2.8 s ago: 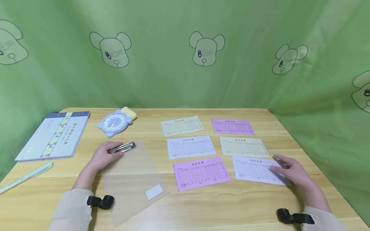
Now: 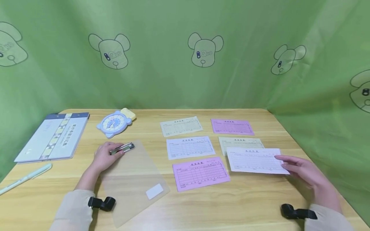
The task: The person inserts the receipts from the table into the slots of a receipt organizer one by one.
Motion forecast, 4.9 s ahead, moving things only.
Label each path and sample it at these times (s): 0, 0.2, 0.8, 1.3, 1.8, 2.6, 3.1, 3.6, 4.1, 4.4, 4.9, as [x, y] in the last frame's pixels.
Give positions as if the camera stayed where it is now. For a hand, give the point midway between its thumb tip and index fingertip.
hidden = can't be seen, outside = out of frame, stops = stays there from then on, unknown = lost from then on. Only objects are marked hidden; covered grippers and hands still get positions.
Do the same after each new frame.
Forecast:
white paper receipt: [256, 160] [244, 155] [206, 139] [172, 146] [147, 160] [131, 168] [127, 167] [127, 167] [127, 164] [126, 164] [123, 162]
right hand: [284, 161] [272, 154] [235, 137] [203, 138] [180, 148] [163, 155] [159, 155] [158, 155] [157, 153] [156, 151] [152, 149]

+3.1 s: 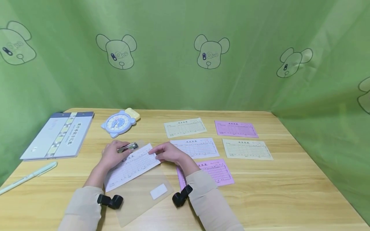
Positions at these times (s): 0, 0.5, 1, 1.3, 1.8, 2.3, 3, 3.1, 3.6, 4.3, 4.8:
right hand: [163, 156] [162, 156] [161, 154] [160, 152] [156, 150] [155, 149] [158, 149] [161, 148] [180, 145] [225, 151] [236, 157]

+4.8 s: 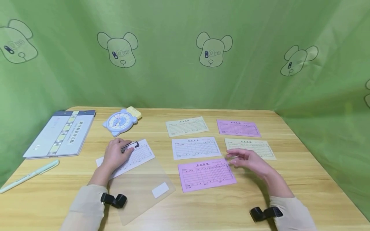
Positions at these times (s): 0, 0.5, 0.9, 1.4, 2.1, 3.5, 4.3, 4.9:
pink paper receipt: [206, 175] [206, 175] [206, 175] [206, 173] [206, 177] [169, 158] [138, 165] [131, 165]
right hand: [238, 157] [235, 162] [231, 166] [230, 167] [233, 167] [199, 147] [170, 153] [161, 155]

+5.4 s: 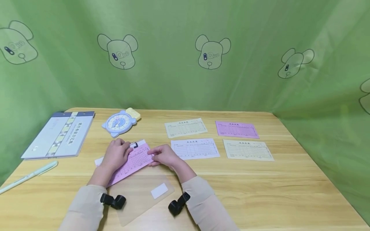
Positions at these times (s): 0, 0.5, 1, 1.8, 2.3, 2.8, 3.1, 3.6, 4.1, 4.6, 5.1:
right hand: [160, 156] [157, 154] [157, 152] [159, 152] [182, 144] [221, 135] [245, 134] [271, 137] [273, 145] [270, 147] [270, 148]

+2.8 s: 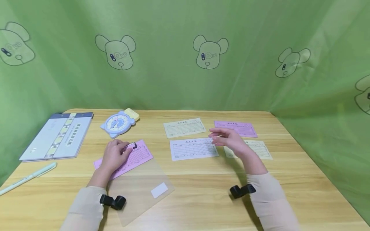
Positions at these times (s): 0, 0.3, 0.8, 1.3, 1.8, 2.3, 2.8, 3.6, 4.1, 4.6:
pale yellow paper receipt: [254, 150] [254, 150] [254, 150] [254, 150] [247, 149] [248, 147] [250, 147] [253, 141] [233, 138] [201, 135]
right hand: [220, 135] [243, 133] [269, 136] [271, 144] [268, 146] [268, 147] [275, 145] [279, 145] [258, 140] [229, 136]

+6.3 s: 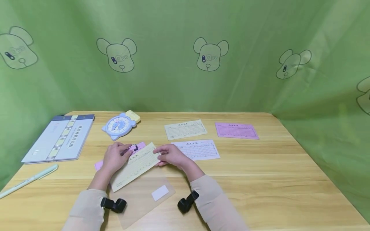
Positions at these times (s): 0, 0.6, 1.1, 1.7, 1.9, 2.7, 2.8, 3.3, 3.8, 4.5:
pale yellow paper receipt: [135, 167] [131, 167] [131, 166] [131, 166] [130, 165] stops
right hand: [165, 154] [159, 157] [158, 157] [159, 156] [157, 155] [155, 152] [155, 152] [159, 155] [179, 147] [219, 139]

